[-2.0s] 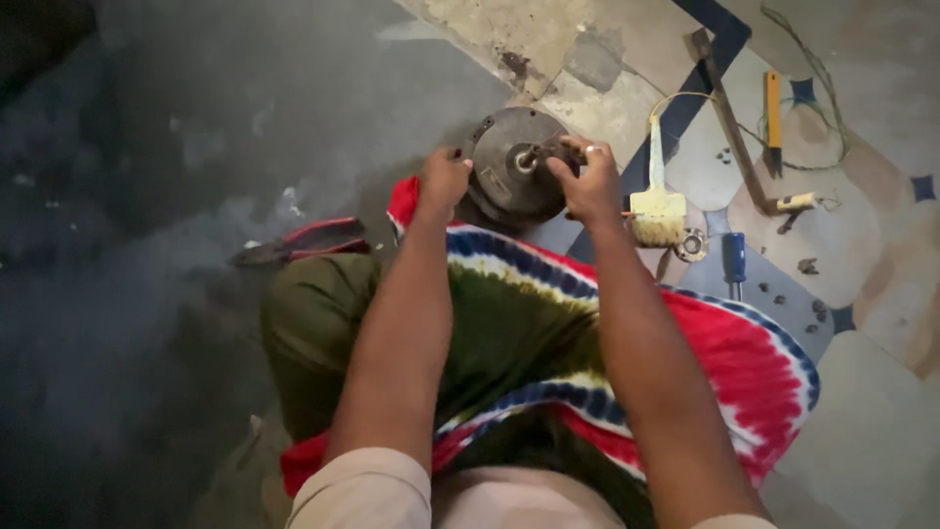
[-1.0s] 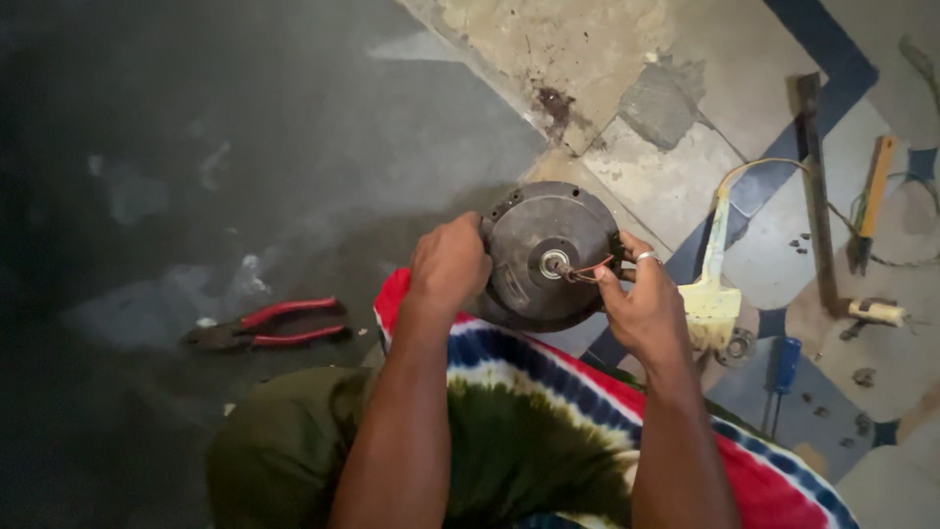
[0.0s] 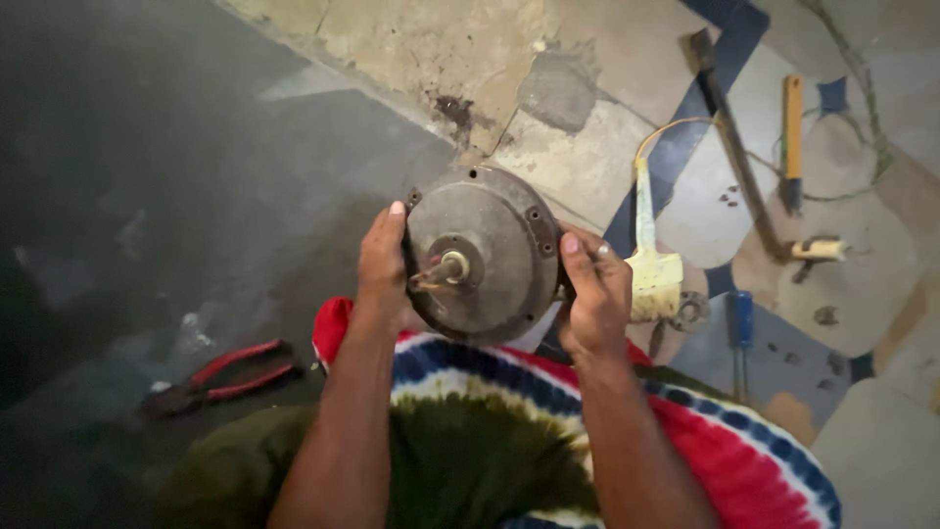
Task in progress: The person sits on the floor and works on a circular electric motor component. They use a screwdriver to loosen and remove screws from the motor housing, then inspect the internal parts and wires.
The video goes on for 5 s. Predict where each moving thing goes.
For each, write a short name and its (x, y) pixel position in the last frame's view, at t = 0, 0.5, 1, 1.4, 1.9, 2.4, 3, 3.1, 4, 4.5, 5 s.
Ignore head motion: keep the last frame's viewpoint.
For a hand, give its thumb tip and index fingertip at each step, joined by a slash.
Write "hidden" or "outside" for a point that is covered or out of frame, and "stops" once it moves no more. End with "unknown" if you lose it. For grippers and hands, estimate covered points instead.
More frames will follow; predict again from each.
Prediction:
round gray electric motor: (480, 256) (509, 270) (508, 278) (517, 268) (489, 233) (492, 233) (487, 242) (486, 244) (495, 271) (493, 250) (477, 242)
left hand: (396, 206)/(418, 209) (427, 214)/(452, 203) (437, 220)/(460, 190) (440, 213)/(459, 190) (402, 211)/(407, 183) (405, 207)/(422, 177) (411, 211)/(416, 177) (413, 211)/(418, 179) (417, 229)/(440, 193) (420, 221)/(419, 174) (428, 213)/(413, 181)
right hand: (570, 245)/(552, 230) (602, 235)/(552, 203) (598, 236)/(540, 231) (604, 219)/(548, 214) (577, 224)/(529, 205) (580, 225)/(536, 201) (586, 230)/(544, 211) (582, 228)/(541, 211) (601, 261)/(542, 243) (603, 239)/(549, 216) (556, 226)/(523, 221)

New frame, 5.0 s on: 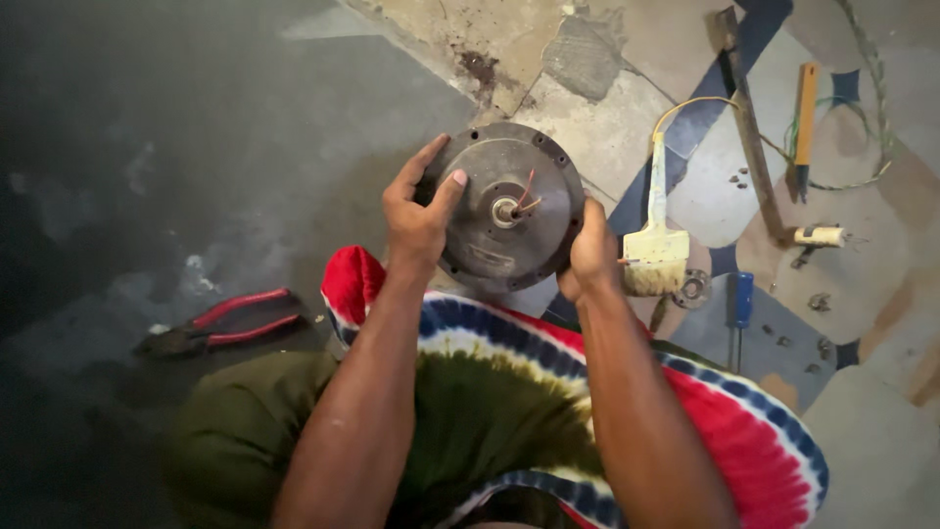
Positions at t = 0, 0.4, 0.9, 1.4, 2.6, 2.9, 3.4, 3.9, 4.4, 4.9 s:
left hand: (461, 174)/(446, 137) (459, 179)/(444, 144) (425, 182)/(444, 151) (395, 191)/(426, 163) (405, 241)/(396, 239) (484, 357)/(480, 334) (496, 338)/(492, 299) (517, 350)/(505, 296) (519, 348)/(500, 291) (497, 335)/(480, 283)
right hand: (589, 196)/(553, 188) (593, 184)/(564, 186) (591, 176)/(567, 178) (581, 173)/(558, 176) (651, 192)/(658, 161) (613, 187)/(619, 160) (592, 190)/(598, 168) (568, 186)/(574, 165) (571, 173)/(580, 150) (502, 227)/(522, 205)

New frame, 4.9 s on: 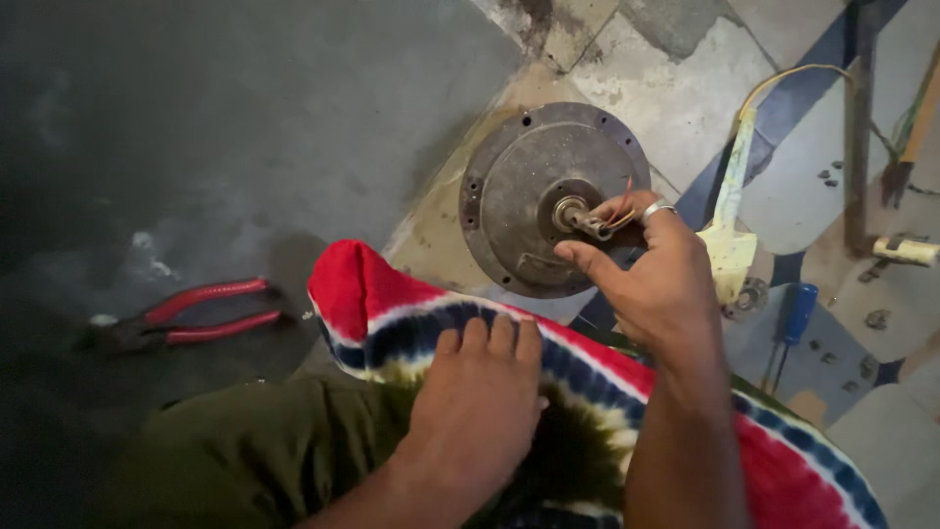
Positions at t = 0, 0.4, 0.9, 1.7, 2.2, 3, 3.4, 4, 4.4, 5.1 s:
round gray electric motor: (555, 200) (555, 200) (566, 216) (567, 210) (570, 210) (640, 257) (630, 264) (630, 264) (621, 268) (632, 285)
blue-handled screwdriver: (793, 328) (793, 328) (793, 328) (793, 328) (793, 328) (793, 328) (793, 328) (793, 328) (793, 328) (929, 357)
left hand: (538, 409)/(522, 329) (478, 334)/(437, 215) (454, 228)/(478, 181) (462, 218)/(483, 202) (471, 213)/(490, 197) (571, 285)/(581, 242) (576, 330)/(569, 281) (521, 256)/(503, 200) (525, 263)/(513, 215) (542, 299)/(532, 232)
right hand: (566, 254)/(600, 226) (604, 247)/(646, 166) (678, 231)/(693, 191) (688, 236)/(693, 225) (692, 264)/(693, 249) outside (793, 398)/(824, 350) (790, 368)/(826, 327) outside outside

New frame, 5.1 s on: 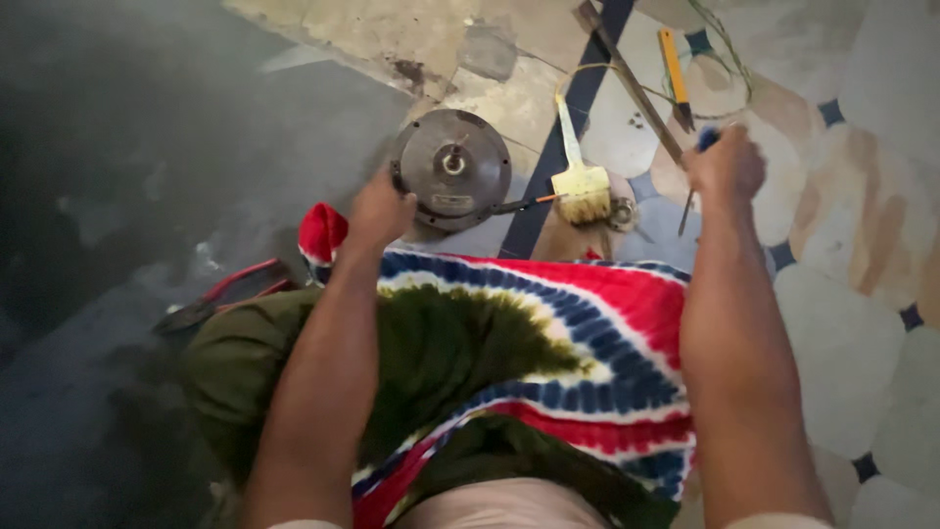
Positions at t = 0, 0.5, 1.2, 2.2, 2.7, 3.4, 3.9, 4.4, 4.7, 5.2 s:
blue-handled screwdriver: (701, 165) (581, 142) (579, 116) (561, 102) (561, 99) (603, 84) (528, 115) (510, 157) (532, 118) (502, 138)
left hand: (412, 195)/(393, 168) (416, 200)/(394, 165) (421, 196)/(384, 153) (424, 202)/(390, 157) (424, 201)/(385, 156) (420, 201)/(377, 153) (400, 197)/(382, 173) (390, 175)/(376, 145) (406, 195)/(395, 172) (400, 187)/(386, 157)
right hand: (689, 153)/(726, 141) (597, 116)/(597, 122) (606, 92)/(607, 106) (576, 76)/(574, 85) (573, 70)/(582, 83) (620, 55)/(619, 64) (514, 120)/(520, 124) (499, 171)/(510, 182) (512, 123)/(520, 134) (488, 143)/(505, 162)

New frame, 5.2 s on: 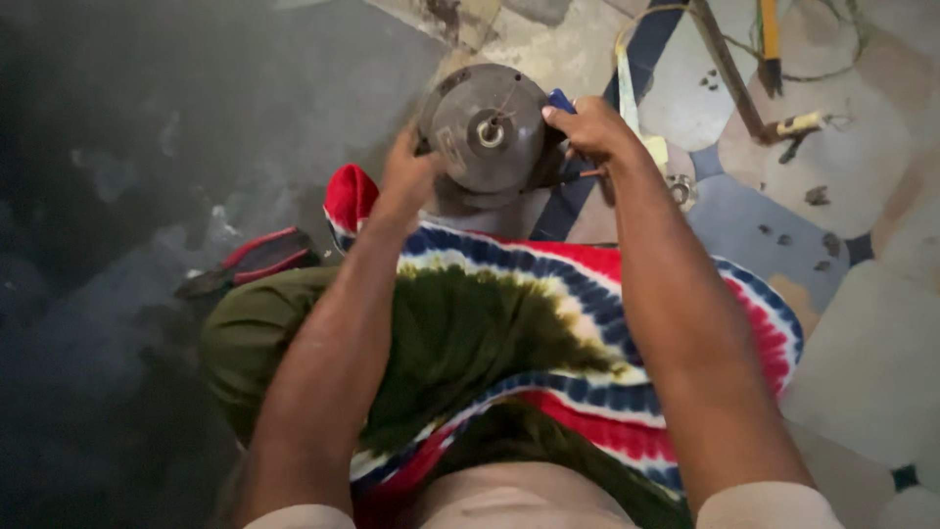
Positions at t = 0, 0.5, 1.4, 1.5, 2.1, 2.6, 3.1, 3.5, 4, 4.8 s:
round gray electric motor: (489, 134) (480, 144) (460, 142) (460, 142) (460, 142) (469, 140) (463, 135) (466, 119) (465, 112) (449, 111)
blue-handled screwdriver: (561, 107) (629, 78) (546, 142) (541, 141) (541, 130) (572, 85) (475, 162) (452, 170) (459, 163) (448, 159)
thin black and orange tool: (570, 178) (570, 178) (570, 178) (570, 178) (588, 154) (608, 128) (499, 195) (484, 177) (486, 162) hidden
left hand: (443, 160)/(430, 124) (429, 173)/(413, 148) (414, 192)/(397, 191) (416, 197)/(400, 194) (406, 195)/(395, 206) (389, 169)/(385, 162) (385, 158)/(367, 121) (390, 145)/(372, 120) (389, 140)/(388, 131) (402, 154)/(395, 150)
right hand: (545, 113)/(562, 136) (607, 85)/(612, 91) (559, 157)/(542, 135) (559, 153)/(546, 137) (543, 145)/(535, 124) (540, 94)/(549, 76) (453, 173)/(447, 153) (435, 180)/(431, 163) (436, 175)/(444, 164) (431, 171)/(439, 152)

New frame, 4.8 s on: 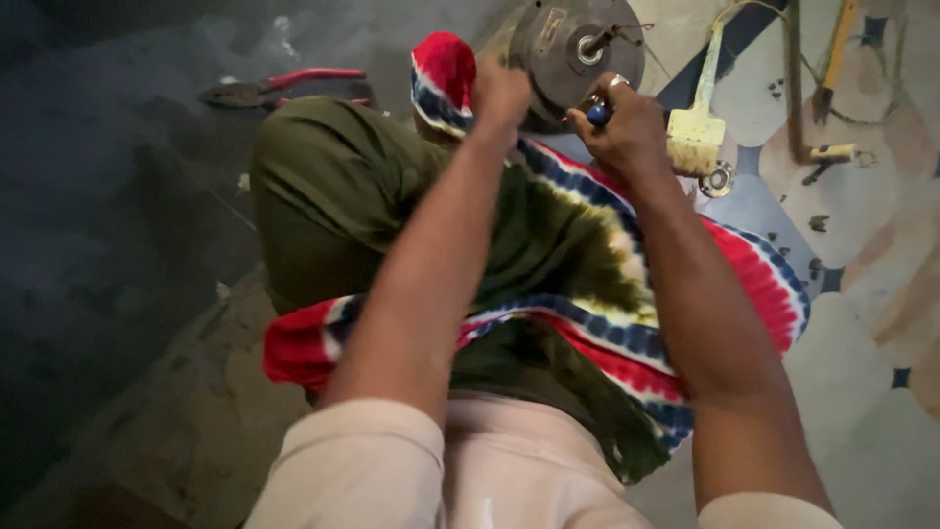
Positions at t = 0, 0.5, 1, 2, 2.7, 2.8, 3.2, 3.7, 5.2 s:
round gray electric motor: (577, 56) (579, 55) (586, 51) (592, 39) (589, 27) (594, 26) (599, 25) (608, 28) (681, 70)
blue-handled screwdriver: (596, 113) (579, 114) (583, 109) (622, 46) (599, 61) (593, 71) (653, 57) (704, 47) (889, 136)
thin black and orange tool: hidden hidden hidden (579, 60) (576, 56) (575, 55) hidden hidden (874, 113)
left hand: (518, 76)/(510, 67) (544, 115)/(542, 97) (547, 106)/(545, 90) (556, 85)/(546, 64) (546, 69)/(544, 65) (546, 61)/(544, 68) (543, 65)/(544, 68) (551, 65)/(549, 72) (580, 59)/(600, 67)
right hand: (572, 117)/(591, 101) (561, 109)/(568, 99) (561, 102)/(572, 93) (586, 30)/(598, 40) (564, 54)/(586, 51) (564, 65)/(583, 53) (619, 45)/(630, 54) (682, 35)/(697, 33) (871, 94)/(883, 96)

